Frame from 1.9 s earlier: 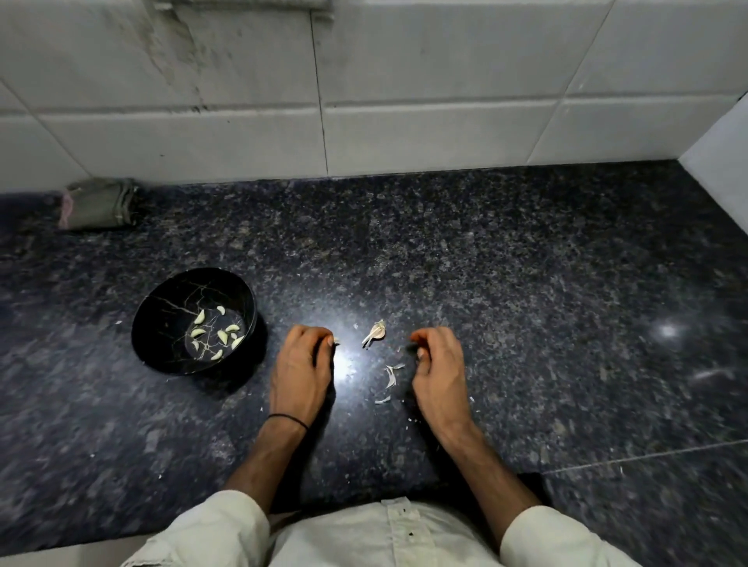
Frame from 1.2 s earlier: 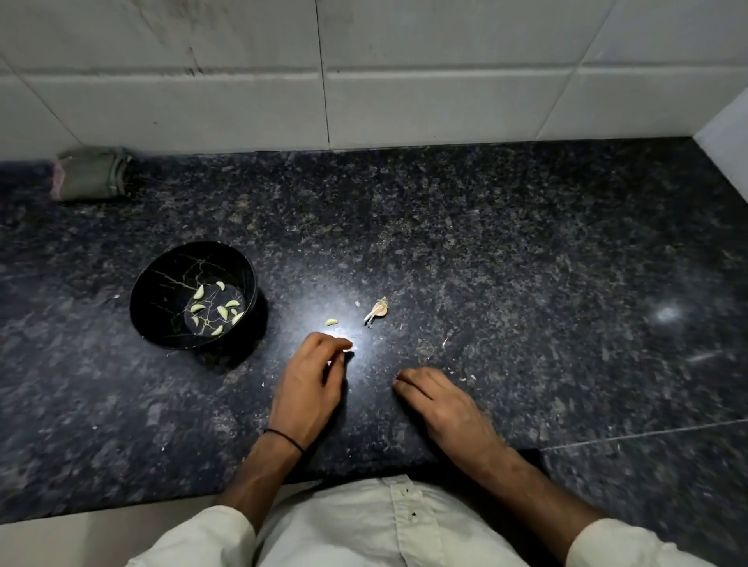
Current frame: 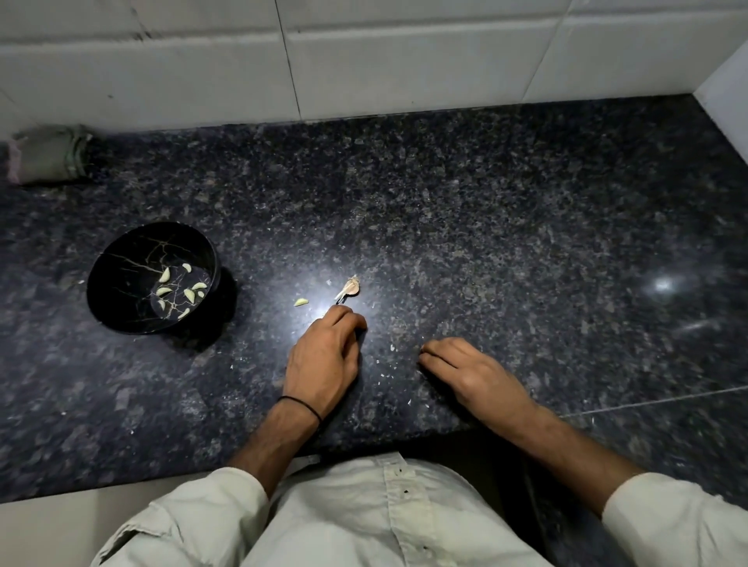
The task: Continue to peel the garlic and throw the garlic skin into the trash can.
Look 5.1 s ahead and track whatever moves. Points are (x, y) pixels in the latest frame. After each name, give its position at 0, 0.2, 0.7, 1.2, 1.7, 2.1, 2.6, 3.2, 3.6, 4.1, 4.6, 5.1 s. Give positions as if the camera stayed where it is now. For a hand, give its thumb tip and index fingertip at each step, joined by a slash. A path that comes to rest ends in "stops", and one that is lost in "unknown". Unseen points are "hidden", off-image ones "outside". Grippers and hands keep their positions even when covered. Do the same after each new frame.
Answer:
bunch of garlic skins: hidden hidden (466, 335) (477, 341) (478, 339) (500, 333) (631, 489) outside outside outside hidden hidden
garlic skin scraps: (387, 347) (387, 347) (387, 347) (440, 355) (428, 351) (444, 335) (590, 431) outside outside hidden hidden hidden
left hand: (353, 335)/(363, 334) (355, 335)/(365, 334) (405, 370)/(403, 348) (437, 350)/(429, 350) (417, 335)/(425, 342) (447, 327)/(447, 336) (580, 420)/(581, 432) outside outside outside outside outside
right hand: (440, 366)/(423, 355) (440, 366)/(424, 353) (463, 338)/(464, 325) (474, 343)/(475, 330) (476, 341)/(477, 329) (499, 334)/(500, 323) (626, 493)/(634, 480) outside outside outside outside outside

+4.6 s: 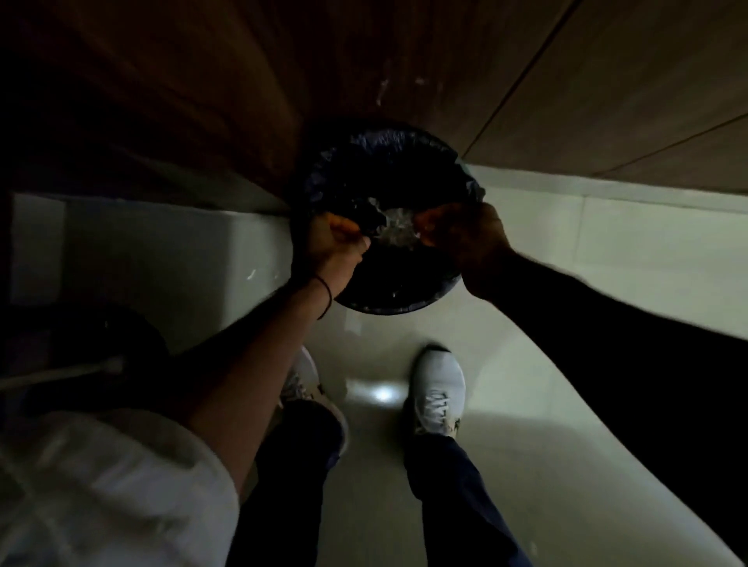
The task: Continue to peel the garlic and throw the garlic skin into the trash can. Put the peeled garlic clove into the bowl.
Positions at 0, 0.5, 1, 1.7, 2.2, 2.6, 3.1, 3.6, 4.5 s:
left hand: (364, 242)/(358, 235) (359, 232)/(374, 224) (377, 230)/(385, 223) (364, 248)/(375, 217) unknown
right hand: (452, 226)/(431, 232) (420, 211)/(427, 205) (416, 223)/(419, 213) (455, 228)/(437, 225) unknown

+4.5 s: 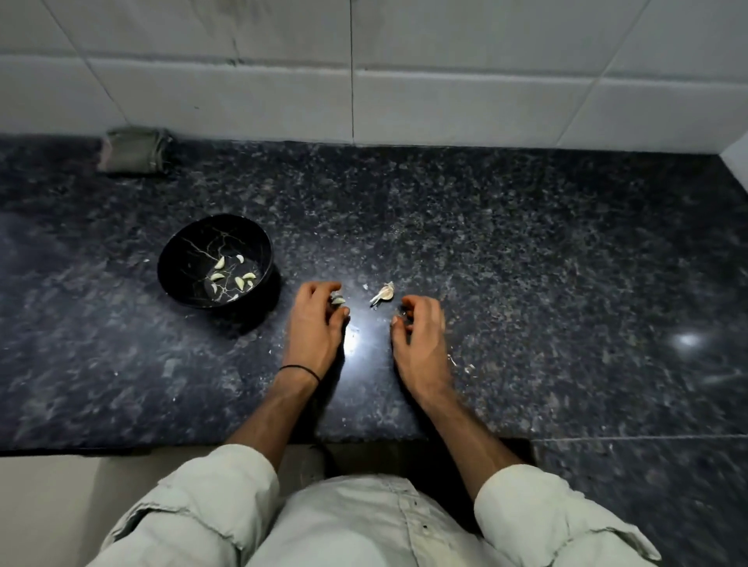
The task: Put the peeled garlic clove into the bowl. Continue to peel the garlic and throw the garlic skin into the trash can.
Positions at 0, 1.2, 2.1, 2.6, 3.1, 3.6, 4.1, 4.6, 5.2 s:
garlic bulb remnant with stem: (385, 293) (385, 293) (385, 293) (390, 296) (396, 310) (399, 308) (403, 307) (403, 306) (393, 286)
left hand: (340, 309)/(341, 290) (258, 235)/(254, 246) (368, 306)/(370, 293) (379, 299)/(384, 300) (394, 305)/(396, 310) (399, 303)/(402, 307) (407, 311)/(403, 304) (406, 309)/(403, 303) (385, 291)/(393, 284)
right hand: (399, 319)/(403, 301) (403, 319)/(401, 302) (403, 322)/(402, 306) (402, 316)/(402, 303) (405, 313)/(399, 309) (406, 311)/(405, 310) (407, 310)/(405, 311) (413, 298)/(408, 307) (420, 308)/(421, 308)

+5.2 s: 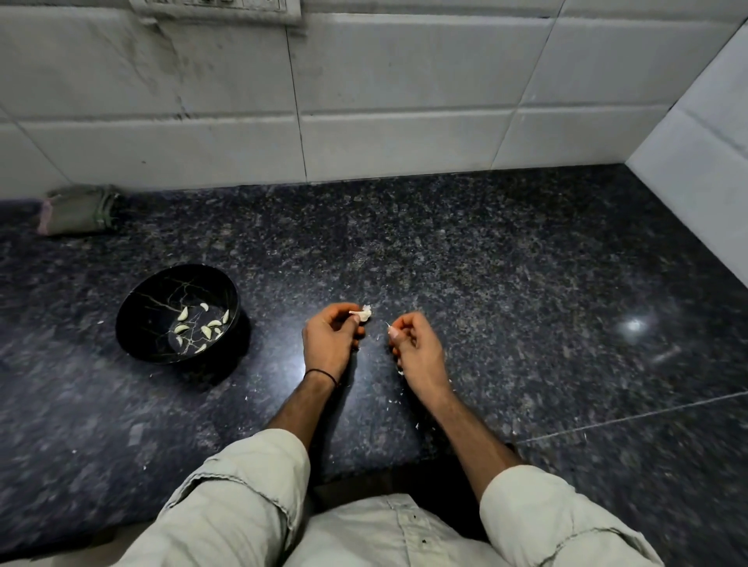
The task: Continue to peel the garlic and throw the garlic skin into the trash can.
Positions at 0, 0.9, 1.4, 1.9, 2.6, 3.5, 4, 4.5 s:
small garlic clove: (392, 331) (392, 350) (386, 355) (385, 357) (385, 351) (381, 351) (381, 353) (377, 359)
left hand: (356, 319)/(363, 312) (390, 356)/(393, 350) (380, 358)/(384, 355) (379, 361)/(384, 357) (373, 349)/(383, 350) stops
right hand: (392, 331)/(392, 331) (396, 347)/(392, 356) (392, 358)/(387, 361) (390, 358)/(388, 363) (391, 354)/(389, 360) (388, 349)/(387, 346) (391, 350)/(387, 355) (383, 357)/(378, 366)

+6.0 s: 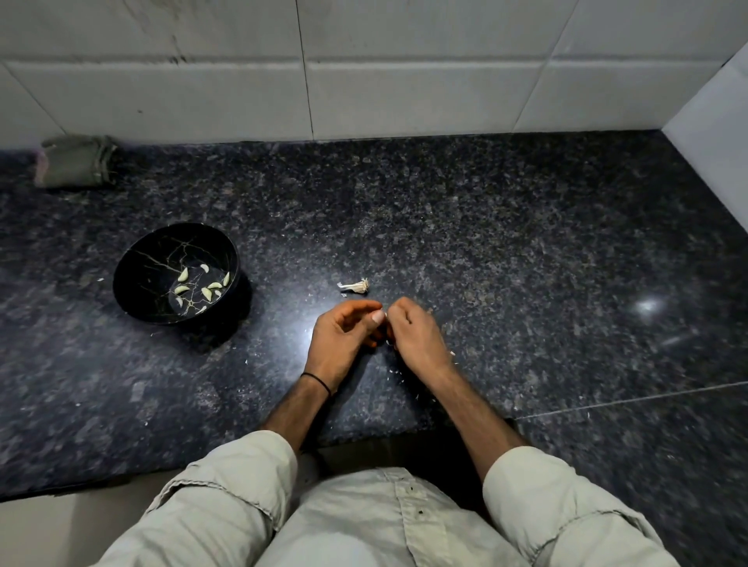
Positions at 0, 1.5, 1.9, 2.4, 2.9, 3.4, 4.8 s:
small garlic clove: (385, 316) (375, 317) (372, 319) (365, 314) (360, 318) hidden (321, 321)
left hand: (380, 315)/(380, 309) (369, 315)/(376, 315) (370, 321)/(376, 317) (363, 321)/(375, 313) (359, 322)/(373, 311) (349, 301)/(353, 310) (307, 326)/(320, 318)
right hand: (393, 309)/(392, 325) (379, 315)/(379, 323) (373, 316)/(382, 322) (379, 314)/(378, 321) (385, 311)/(386, 321) (388, 305)/(393, 327) (386, 318)/(384, 320)

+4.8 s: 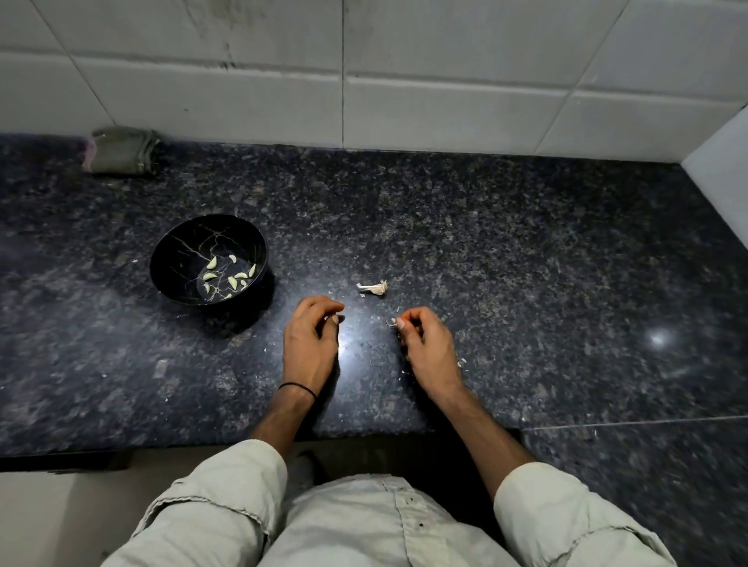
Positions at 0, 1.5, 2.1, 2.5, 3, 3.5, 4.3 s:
papery garlic peel: (395, 321) (439, 374) (439, 374) (449, 362) (462, 348) (475, 334) outside
left hand: (326, 320)/(339, 314) (406, 347)/(408, 350) (393, 354)/(410, 351) (400, 352)/(412, 351) (412, 342)/(421, 342) (417, 321)/(435, 320) outside
right hand: (402, 320)/(400, 322) (456, 359)/(445, 356) (450, 380)/(437, 352) (441, 383)/(434, 367) (446, 375)/(438, 366) (472, 338)/(479, 324) outside

